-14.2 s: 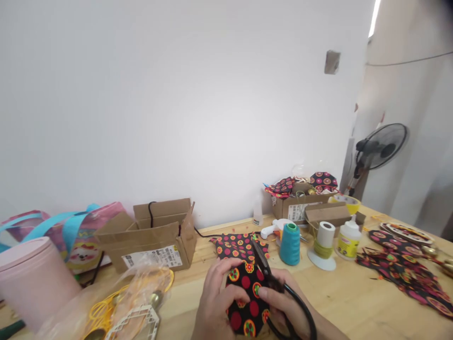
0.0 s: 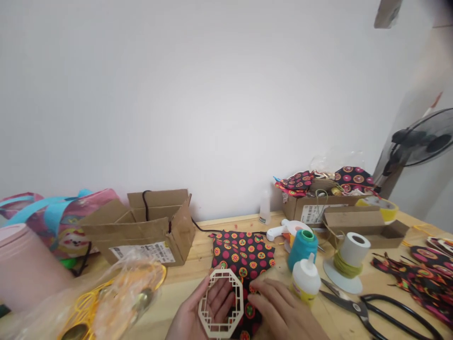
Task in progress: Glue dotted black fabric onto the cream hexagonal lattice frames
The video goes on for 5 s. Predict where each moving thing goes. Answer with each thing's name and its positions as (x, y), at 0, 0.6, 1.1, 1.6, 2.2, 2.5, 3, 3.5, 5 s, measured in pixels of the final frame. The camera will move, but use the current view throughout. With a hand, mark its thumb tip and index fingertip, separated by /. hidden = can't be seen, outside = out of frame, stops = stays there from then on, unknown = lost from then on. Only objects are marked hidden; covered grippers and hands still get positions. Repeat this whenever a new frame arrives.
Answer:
white glue bottle with yellow label: (305, 282) (305, 282) (305, 282) (305, 282) (305, 282) (305, 282) (305, 282) hidden (282, 275)
octagonal dotted black fabric piece: (248, 314) (243, 329) outside stops
cream lattice frame: (221, 303) (197, 297) (218, 319) (225, 319) (229, 303) (222, 311) (215, 318) (209, 303) (211, 299)
left hand: (213, 279)/(221, 270) (194, 276)/(200, 267) (213, 287)/(220, 280) (218, 288)/(224, 279) (237, 325)/(219, 263) (218, 291)/(224, 263) (207, 281)/(241, 291) (203, 276)/(230, 276) (199, 279)/(220, 272)
right hand: (255, 326)/(246, 299) outside/(251, 302) outside/(265, 339) outside/(264, 337) (243, 320)/outside outside unknown

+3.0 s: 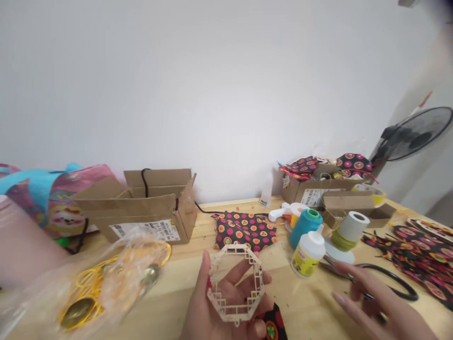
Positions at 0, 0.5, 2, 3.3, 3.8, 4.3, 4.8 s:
white glue bottle with yellow label: (307, 255) hidden (297, 244) (303, 230) (305, 234) (302, 233) (296, 236)
cream lattice frame: (235, 282) (227, 271) (228, 268) (239, 279) (242, 280) (244, 280) (244, 286)
left hand: (219, 254)/(256, 260) (214, 249)/(242, 248) (210, 252)/(232, 245) (221, 256)/(246, 254) (222, 256)/(249, 257) (223, 256)/(249, 257) (233, 263)/(256, 255)

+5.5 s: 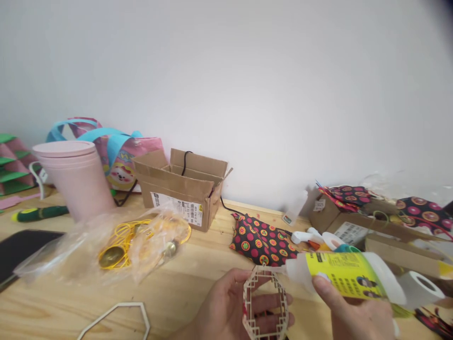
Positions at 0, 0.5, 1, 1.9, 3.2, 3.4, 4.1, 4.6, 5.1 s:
white glue bottle with yellow label: (341, 275) (341, 277) (338, 276) (348, 271) (358, 252) (356, 252) (346, 251) (342, 253) (347, 256)
cream lattice frame: (265, 305) (267, 305) (266, 303) (265, 300) (270, 263) (275, 268) (275, 273) stops
left hand: (255, 272)/(278, 276) (256, 274)/(280, 278) (254, 274)/(278, 274) (254, 273)/(284, 278) (256, 239)/(279, 244) (258, 241)/(282, 249) (260, 247)/(286, 249) (261, 248)/(282, 251) (263, 249)/(284, 251)
right hand: (311, 273)/(317, 255) (310, 276)/(314, 270) (308, 273)/(313, 255) (323, 271)/(326, 242) (335, 246)/(330, 230) (331, 244)/(329, 233) (316, 241)/(317, 234) (313, 246)/(319, 234) (315, 246)/(320, 236)

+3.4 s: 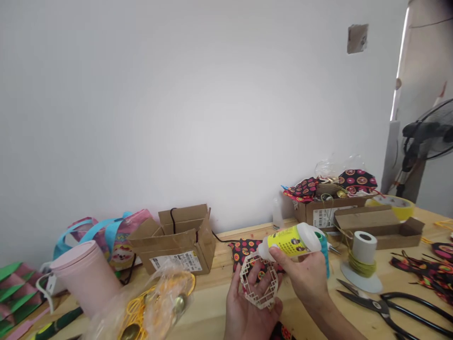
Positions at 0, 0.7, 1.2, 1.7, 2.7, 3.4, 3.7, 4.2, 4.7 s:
white glue bottle with yellow label: (288, 243) (289, 244) (286, 247) (287, 248) (285, 250) (286, 252) (287, 251) (285, 250) (287, 247)
right hand: (271, 245)/(274, 236) (270, 246)/(274, 238) (268, 251)/(274, 239) (268, 250)/(273, 240) (267, 252)/(273, 237) (266, 254)/(281, 229) (267, 253)/(282, 230) (266, 253)/(275, 234) (267, 250)/(272, 240)

